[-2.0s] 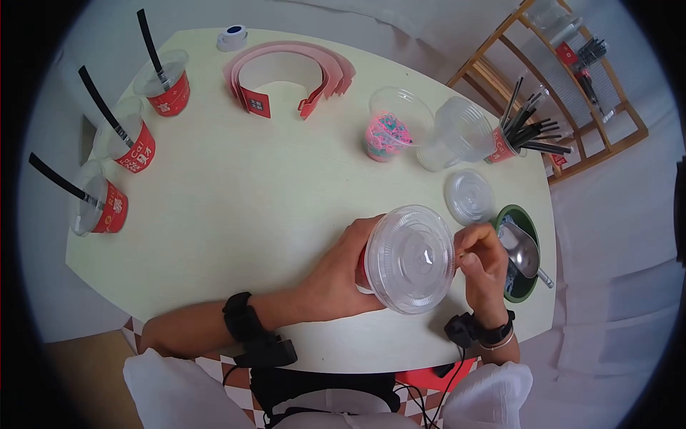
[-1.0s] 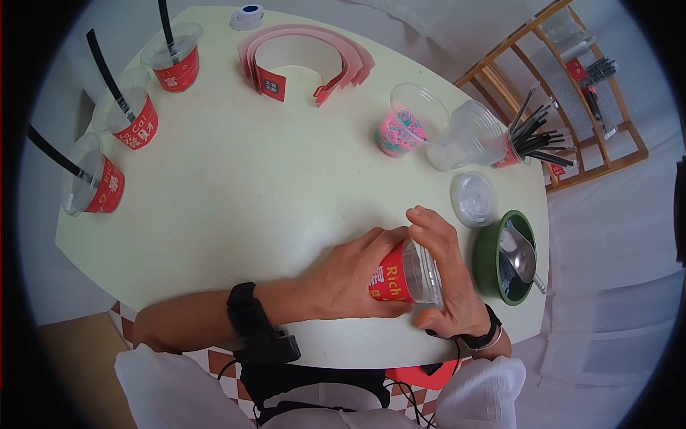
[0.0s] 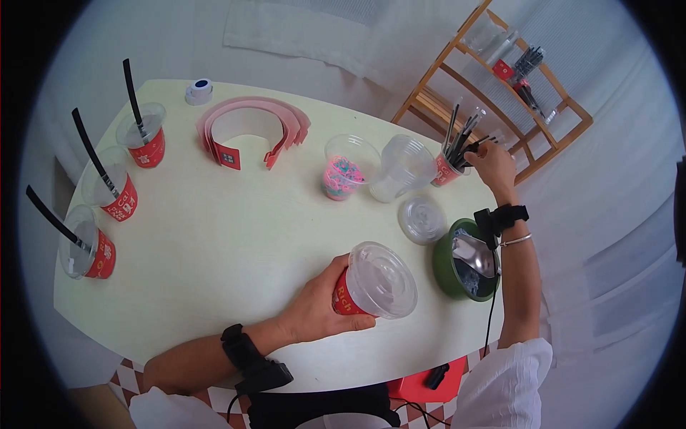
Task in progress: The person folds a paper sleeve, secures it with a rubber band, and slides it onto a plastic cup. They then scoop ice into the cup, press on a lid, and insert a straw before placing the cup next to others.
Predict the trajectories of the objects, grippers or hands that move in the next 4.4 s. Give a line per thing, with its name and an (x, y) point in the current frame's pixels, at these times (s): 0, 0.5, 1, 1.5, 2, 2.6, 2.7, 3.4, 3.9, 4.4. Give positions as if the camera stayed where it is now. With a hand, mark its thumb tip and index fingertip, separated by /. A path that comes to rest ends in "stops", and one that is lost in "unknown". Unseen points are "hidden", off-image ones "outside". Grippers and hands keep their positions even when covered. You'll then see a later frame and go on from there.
clear plastic cup with red sleeve: (356, 290) (356, 287) (352, 283) (356, 284) (368, 284) (364, 286) (358, 276) (185, 167) (183, 152) (192, 149)
clear plastic lid: (382, 280) (383, 276) (379, 270) (382, 271) (389, 275) (387, 273) (378, 262) (173, 148) (172, 133) (182, 129)
black straw: hidden hidden (472, 221) (466, 241) (464, 239) (417, 244) (404, 230) (156, 120) (162, 109) (174, 105)
left hand: (378, 326)/(360, 258) (377, 319)/(356, 254) (370, 315)/(349, 243) (369, 319)/(353, 245) (368, 324)/(352, 248) (372, 316)/(350, 243) (362, 305)/(338, 229) (199, 172)/(164, 145) (185, 162)/(161, 151) (196, 157)/(171, 150)
right hand: (471, 157)/(482, 154) (468, 150)/(477, 150) (567, 185)/(536, 168) (549, 227)/(522, 190) (492, 230)/(464, 208) (447, 362)/(443, 330) (450, 390)/(443, 374) (500, 395)/(492, 391) (488, 373)/(472, 381) (484, 357)/(465, 372)

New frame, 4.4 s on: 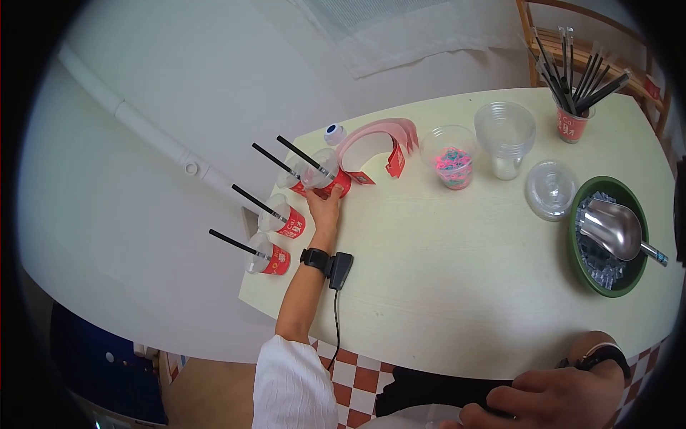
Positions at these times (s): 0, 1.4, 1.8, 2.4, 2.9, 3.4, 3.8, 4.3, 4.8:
red paper sleeve: (367, 145) (367, 145) (367, 145) (367, 145) (376, 139) (374, 138) (381, 139) (366, 148) (422, 237)
left hand: (338, 184)/(320, 184) (337, 185)/(315, 179) (367, 192)/(365, 185) (385, 162)/(383, 158) (377, 156)/(390, 143) (375, 156)/(387, 145) (383, 152)/(387, 150) (344, 122)/(345, 119) (374, 150)/(365, 140)
right hand: (532, 383)/(492, 390) outside/(465, 413) (518, 403)/(486, 396) (536, 403)/(517, 393) (542, 402)/(521, 392) (542, 400)/(518, 391) (542, 401)/(519, 389) (542, 401)/(519, 392) (527, 397)/(504, 382)

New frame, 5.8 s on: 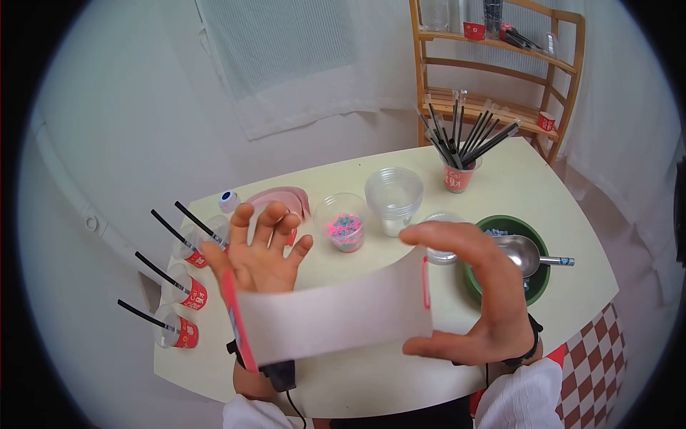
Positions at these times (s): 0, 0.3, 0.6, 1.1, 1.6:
red paper sleeve: (332, 316) (365, 250) (363, 257) (364, 283) (362, 287)
left hand: (198, 253)/(258, 200) (289, 315)/(270, 206) (315, 315)/(307, 231) (340, 326)/(353, 265) (335, 324)/(352, 269)
right hand: (406, 336)/(419, 234) (406, 305)/(440, 203) (399, 305)/(437, 198) (379, 315)/(370, 249) (383, 316)/(368, 264)

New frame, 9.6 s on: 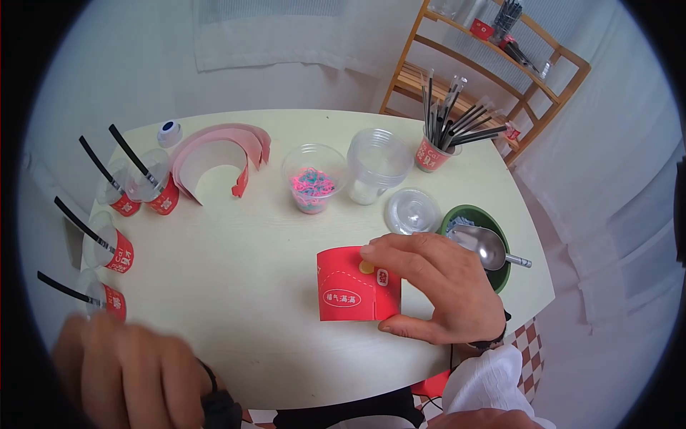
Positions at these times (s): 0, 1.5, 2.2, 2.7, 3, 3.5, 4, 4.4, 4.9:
red paper sleeve: (358, 283) (357, 286) (324, 273) (116, 266) (50, 295) (99, 218) (232, 173) (285, 180) (231, 154)
thin rubber band: hidden hidden hidden hidden hidden hidden (365, 240) (322, 232) (276, 257)
right hand: (382, 327)/(374, 253) (378, 316)/(365, 236) (408, 296)/(421, 212) (332, 170)/(330, 171) (319, 163)/(319, 164) (299, 160)/(302, 167) (371, 221)/(374, 230) (337, 242)/(335, 247) (311, 310)/(287, 288)

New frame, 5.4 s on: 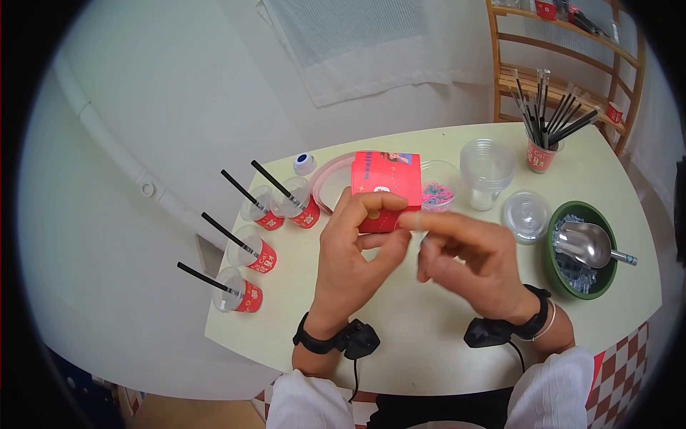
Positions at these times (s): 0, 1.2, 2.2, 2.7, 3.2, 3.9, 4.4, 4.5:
red paper sleeve: (386, 188) (378, 186) (413, 213) (406, 190) (406, 193) (404, 206) (419, 199) (421, 197)
thin rubber band: (413, 223) (467, 174) (398, 189) (379, 179) (378, 180) (385, 182) (412, 198) (414, 196)
left hand: (402, 230)/(397, 202) (385, 213)/(390, 198) (374, 226)/(380, 218) (355, 206)/(363, 197) (351, 199)/(360, 190) (375, 210)/(373, 205) (396, 213)/(386, 171) (401, 212)/(382, 162)
right hand: (433, 269)/(412, 218) (465, 204)/(455, 158) (409, 261)/(426, 166) (413, 234)/(434, 154) (446, 186)/(439, 171) (453, 192)/(449, 169) (426, 233)/(430, 181) (430, 230)/(432, 181)

